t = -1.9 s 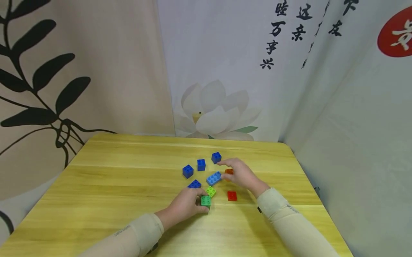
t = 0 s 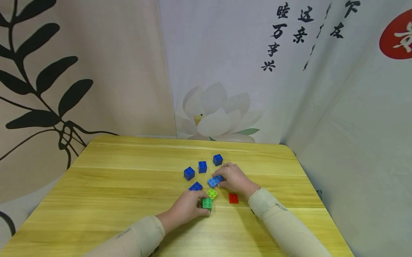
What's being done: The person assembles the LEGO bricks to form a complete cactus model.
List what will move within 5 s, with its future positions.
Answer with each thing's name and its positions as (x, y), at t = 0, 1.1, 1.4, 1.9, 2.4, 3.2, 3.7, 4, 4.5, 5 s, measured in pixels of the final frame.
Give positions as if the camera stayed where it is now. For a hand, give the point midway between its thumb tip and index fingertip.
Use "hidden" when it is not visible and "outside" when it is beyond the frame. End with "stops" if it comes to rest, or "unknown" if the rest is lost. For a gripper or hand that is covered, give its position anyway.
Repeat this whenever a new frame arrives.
light blue long brick: (216, 181) (215, 182) (214, 180) (216, 177) (218, 182) (215, 196) (213, 200) stops
right hand: (211, 181) (210, 181) (210, 180) (211, 177) (213, 182) (210, 196) (207, 200) stops

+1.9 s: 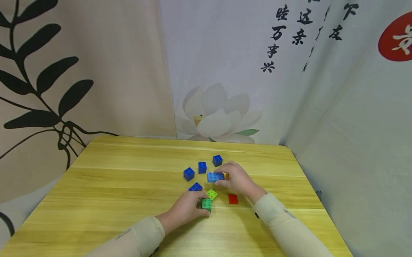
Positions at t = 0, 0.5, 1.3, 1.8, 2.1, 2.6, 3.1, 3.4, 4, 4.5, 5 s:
light blue long brick: (216, 178) (218, 183) (215, 196) (212, 200) stops
right hand: (211, 178) (213, 183) (209, 196) (207, 200) (205, 202) stops

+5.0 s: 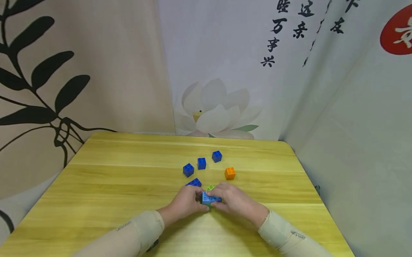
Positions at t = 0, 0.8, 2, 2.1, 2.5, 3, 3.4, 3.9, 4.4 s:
right hand: (205, 200) (216, 187) (215, 176) (214, 177) (212, 183) (210, 185) (209, 186) stops

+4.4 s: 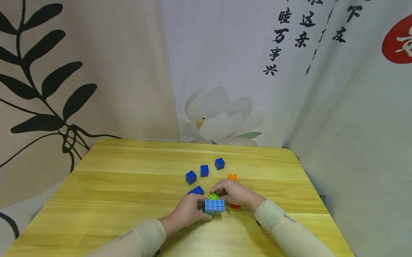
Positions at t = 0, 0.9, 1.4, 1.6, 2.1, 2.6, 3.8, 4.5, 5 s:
lime green square brick: (214, 197) (217, 189) (217, 186) (218, 187) (212, 196) (211, 200) stops
right hand: (210, 197) (213, 190) (214, 187) (214, 188) (209, 197) (207, 201) (206, 204) stops

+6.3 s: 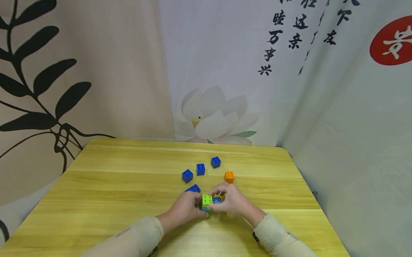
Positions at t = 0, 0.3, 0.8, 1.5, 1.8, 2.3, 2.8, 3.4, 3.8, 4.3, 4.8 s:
left hand: (204, 212) (204, 211) (204, 212) (204, 212) (204, 212) (199, 203) (190, 194) (193, 194) (192, 193) (192, 192) (195, 187)

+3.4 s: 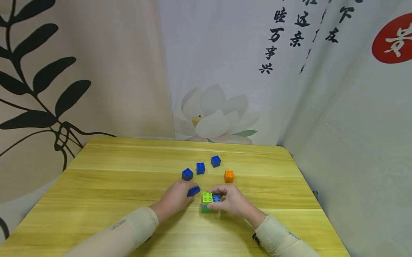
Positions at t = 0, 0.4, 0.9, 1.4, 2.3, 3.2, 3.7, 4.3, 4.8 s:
dark blue long brick: (192, 191) (192, 192) (193, 191) (195, 185) (200, 189) (204, 193) stops
left hand: (193, 192) (192, 192) (192, 191) (195, 186) (200, 189) (204, 194) stops

